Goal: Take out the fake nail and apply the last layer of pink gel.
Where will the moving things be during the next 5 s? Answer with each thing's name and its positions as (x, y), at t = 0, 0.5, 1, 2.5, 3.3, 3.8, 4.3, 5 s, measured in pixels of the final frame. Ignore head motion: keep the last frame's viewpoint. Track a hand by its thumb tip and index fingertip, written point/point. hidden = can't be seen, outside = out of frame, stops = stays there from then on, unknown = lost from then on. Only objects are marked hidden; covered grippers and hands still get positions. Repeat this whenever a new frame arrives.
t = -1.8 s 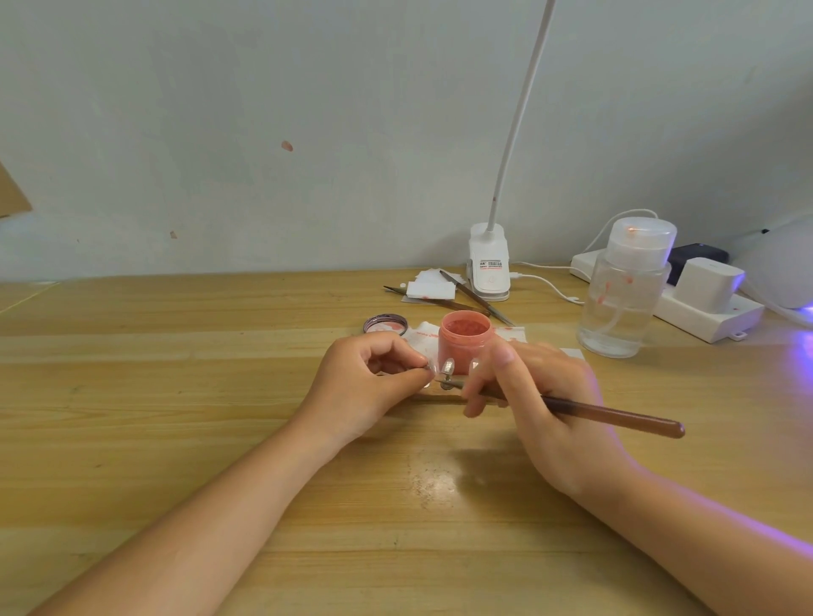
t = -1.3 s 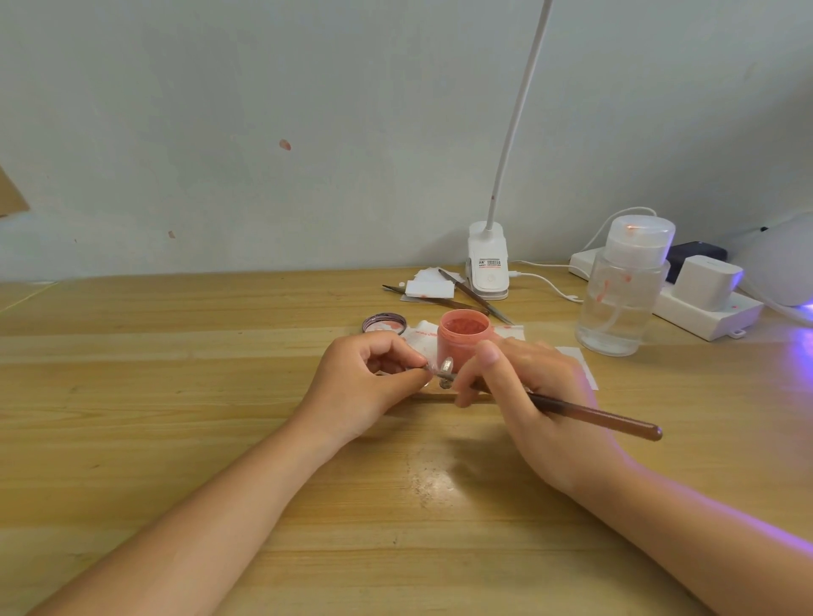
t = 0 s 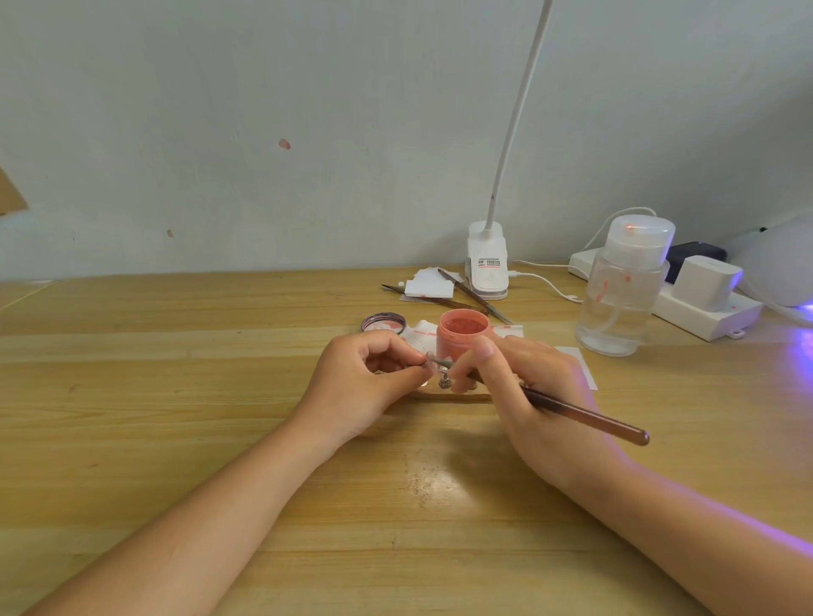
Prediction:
brown-handled nail brush: (539, 399) (577, 389) (557, 394) (552, 395) (546, 389) (564, 394) stops
left hand: (434, 372)/(429, 367) (439, 368)/(439, 355) (435, 370)/(437, 359) (431, 367)/(439, 359) (433, 368)/(440, 357) (432, 368)/(438, 360) (429, 368)/(438, 355) (434, 365)/(440, 353)
right hand: (483, 334)/(452, 386) (517, 319)/(478, 373) (483, 330)/(461, 364) (495, 333)/(464, 380) (502, 328)/(465, 372) (511, 326)/(468, 375) (509, 327)/(469, 382) (510, 324)/(467, 370)

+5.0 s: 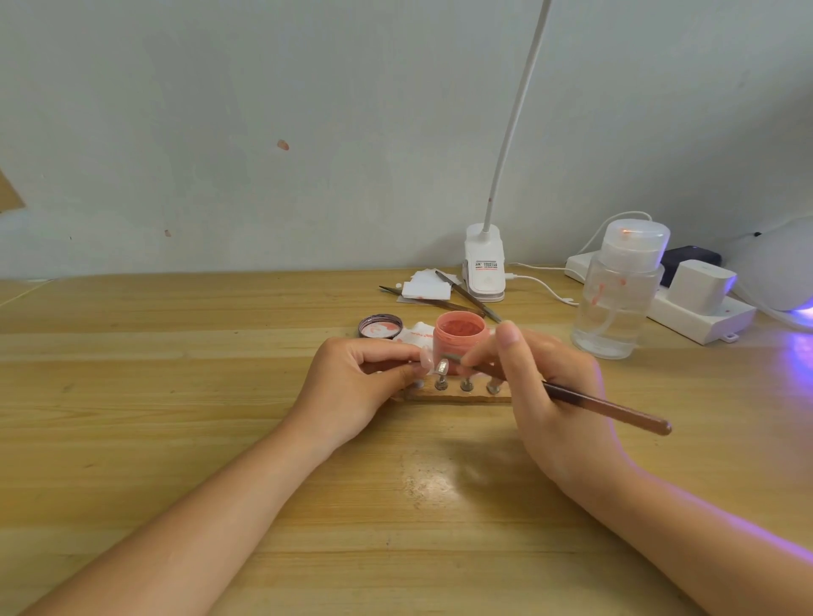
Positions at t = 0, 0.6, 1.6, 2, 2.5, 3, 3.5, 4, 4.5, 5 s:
brown-handled nail brush: (555, 391) (545, 387) (544, 387) (563, 386) (556, 400) (543, 398) (537, 394) (554, 398) (539, 387) (555, 395)
right hand: (505, 326)/(463, 371) (502, 326)/(463, 370) (498, 324)/(460, 370) (520, 319)/(473, 364) (500, 331)/(463, 382) (492, 332)/(457, 381) (492, 332)/(455, 375) (502, 329)/(462, 380) (500, 326)/(456, 370) (509, 324)/(464, 380)

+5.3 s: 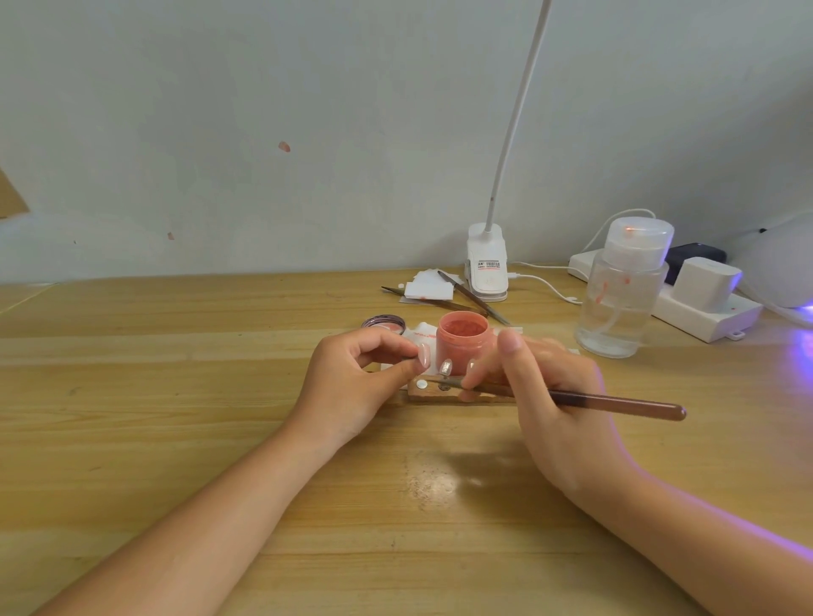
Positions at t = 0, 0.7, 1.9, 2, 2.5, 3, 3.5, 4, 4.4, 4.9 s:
brown-handled nail brush: (556, 398) (556, 395) (560, 379) (557, 379) (560, 380) (580, 368) (582, 369) (578, 309) (514, 268) (531, 254)
fake nail on a metal peg: (423, 358) (421, 357) (421, 361) (422, 364) (422, 375) (423, 383) stops
fake nail on a metal peg: (445, 375) (445, 375) (445, 375) (445, 375) (445, 375) (445, 375) (445, 375) (447, 380) (447, 375) (406, 322)
left hand: (428, 362)/(423, 356) (429, 364)/(423, 355) (440, 367)/(431, 364) (441, 368)/(431, 367) (449, 385)/(427, 381) (445, 405)/(443, 376) (454, 387)/(448, 381) (456, 387)/(454, 384) (442, 375)/(453, 375) (426, 335)/(418, 312)
right hand: (509, 330)/(465, 385) (507, 327)/(470, 386) (497, 323)/(477, 336) (494, 323)/(473, 343) (498, 322)/(475, 351) (506, 312)/(494, 340) (518, 312)/(498, 339) (507, 267)/(506, 297) (452, 268)/(496, 301) (478, 243)/(510, 278)

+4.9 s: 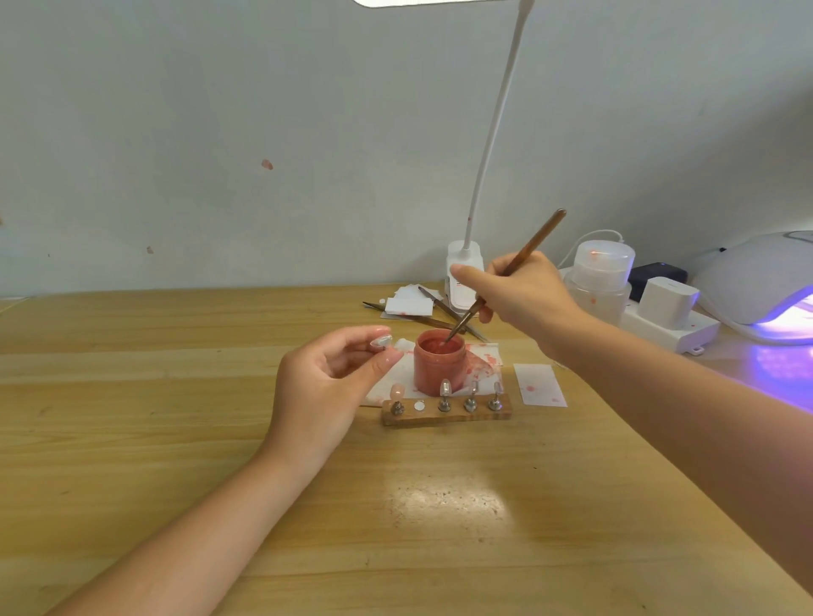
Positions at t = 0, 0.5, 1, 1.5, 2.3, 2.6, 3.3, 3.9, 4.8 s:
brown-handled nail brush: (503, 276) (530, 282) (549, 343) (528, 427) (549, 430) (540, 426) (538, 421) (537, 425) (531, 422)
fake nail on a metal peg: (381, 343) (374, 338) (406, 356) (412, 366) (413, 367) (413, 366) (416, 364) (415, 365) (412, 359)
left hand: (401, 354)/(394, 332) (385, 346)/(392, 331) (410, 366)/(417, 358) (414, 368)/(422, 354) (415, 367)/(421, 355) (412, 366)/(421, 359) (412, 368)/(423, 351) stops
right hand: (454, 263)/(483, 298) (484, 266)/(507, 301) (506, 282)/(479, 325) (466, 356)/(440, 381) (477, 357)/(449, 399) (476, 354)/(443, 393) (463, 356)/(437, 393) (465, 356)/(437, 387) (471, 352)/(440, 380)

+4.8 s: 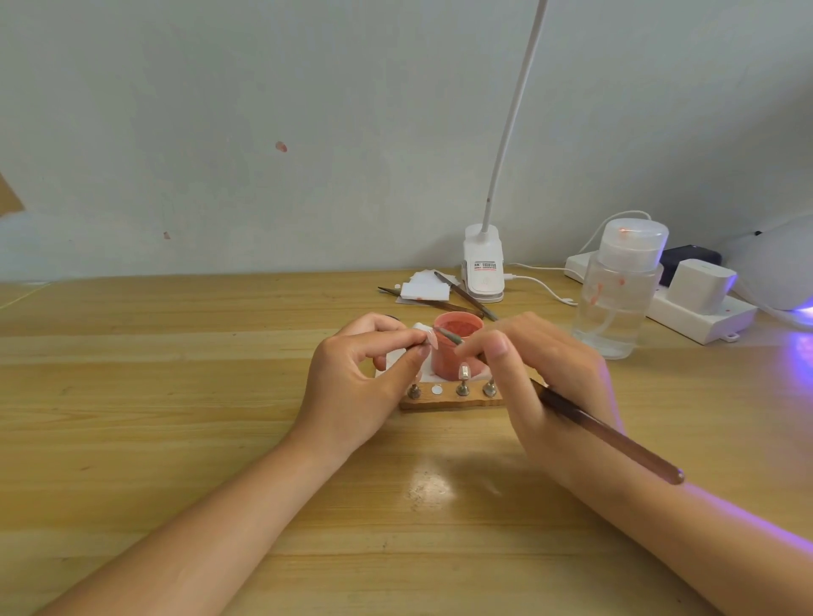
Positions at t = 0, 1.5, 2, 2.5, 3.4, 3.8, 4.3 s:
brown-handled nail brush: (559, 404) (557, 403) (553, 402) (591, 407) (573, 412) (550, 407) (553, 405)
right hand: (495, 330)/(461, 360) (488, 332)/(457, 369) (493, 333)/(456, 362) (514, 332)/(471, 389) (500, 337)/(461, 375) (488, 337)/(453, 367) (493, 337)/(454, 363)

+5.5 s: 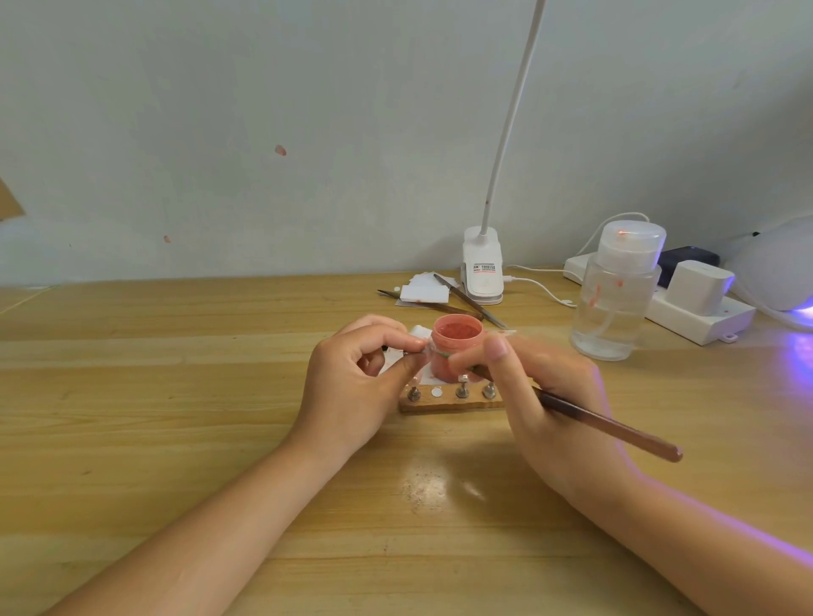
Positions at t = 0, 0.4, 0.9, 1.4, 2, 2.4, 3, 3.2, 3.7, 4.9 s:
brown-handled nail brush: (554, 403) (578, 409) (557, 410) (545, 404) (544, 408) (595, 389) (587, 382) (585, 383) (590, 385) (520, 406)
fake nail on a metal peg: (428, 351) (429, 350) (428, 344) (424, 344) (429, 345) (433, 353) (437, 375) (438, 375) (440, 379) (440, 383)
left hand: (429, 354)/(429, 351) (432, 353)/(431, 352) (433, 347)/(440, 342) (427, 345)/(441, 333) (429, 348)/(439, 324) (436, 362)/(447, 359) (448, 370)/(451, 370) (452, 381)/(450, 347) (451, 388)/(443, 357) (461, 406)/(451, 366)
right hand: (484, 335)/(452, 371) (504, 333)/(458, 376) (485, 339)/(452, 376) (485, 339)/(445, 357) (479, 342)/(443, 360) (542, 317)/(486, 351) (535, 315)/(482, 350) (530, 317)/(478, 352) (535, 317)/(483, 342) (458, 392)/(468, 371)

